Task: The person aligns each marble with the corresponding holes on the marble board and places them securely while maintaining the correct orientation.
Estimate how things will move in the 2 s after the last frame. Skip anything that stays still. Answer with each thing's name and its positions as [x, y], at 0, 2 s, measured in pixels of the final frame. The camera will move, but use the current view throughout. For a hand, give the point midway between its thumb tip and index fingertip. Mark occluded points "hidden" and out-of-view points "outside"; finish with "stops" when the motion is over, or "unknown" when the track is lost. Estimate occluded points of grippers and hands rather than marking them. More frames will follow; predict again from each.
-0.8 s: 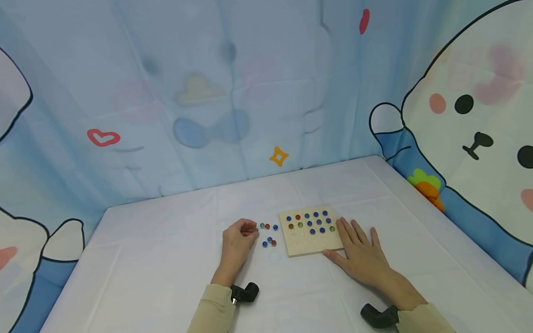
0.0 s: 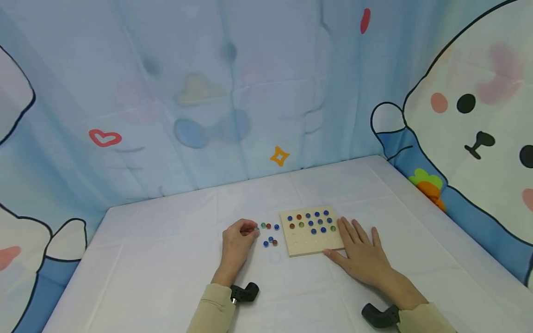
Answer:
green glass marble: [257, 228] [285, 222]
left hand: [273, 226] [298, 219]

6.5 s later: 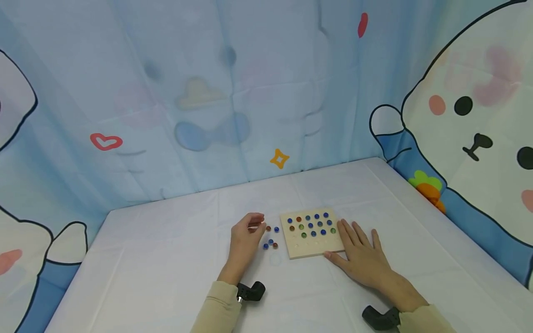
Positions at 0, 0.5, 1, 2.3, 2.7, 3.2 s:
green glass marble: hidden [263, 226] [263, 227] [264, 224] [268, 222] [275, 221]

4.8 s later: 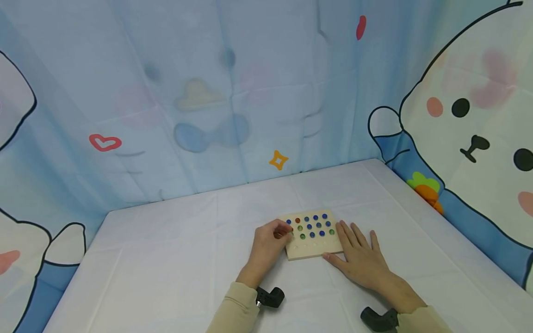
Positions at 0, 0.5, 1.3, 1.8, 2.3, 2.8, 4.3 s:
red glass marble: hidden hidden hidden hidden [268, 229] [268, 229] [293, 226]
left hand: [306, 231] [307, 233] [295, 222] [284, 220] [284, 225] [284, 224] [306, 222]

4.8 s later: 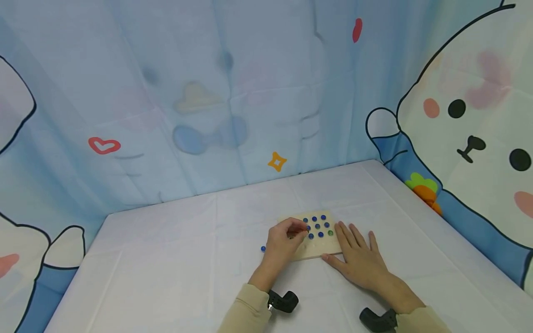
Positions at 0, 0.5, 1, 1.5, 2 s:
red glass marble: hidden [322, 237] [331, 239] [334, 242] [337, 242]

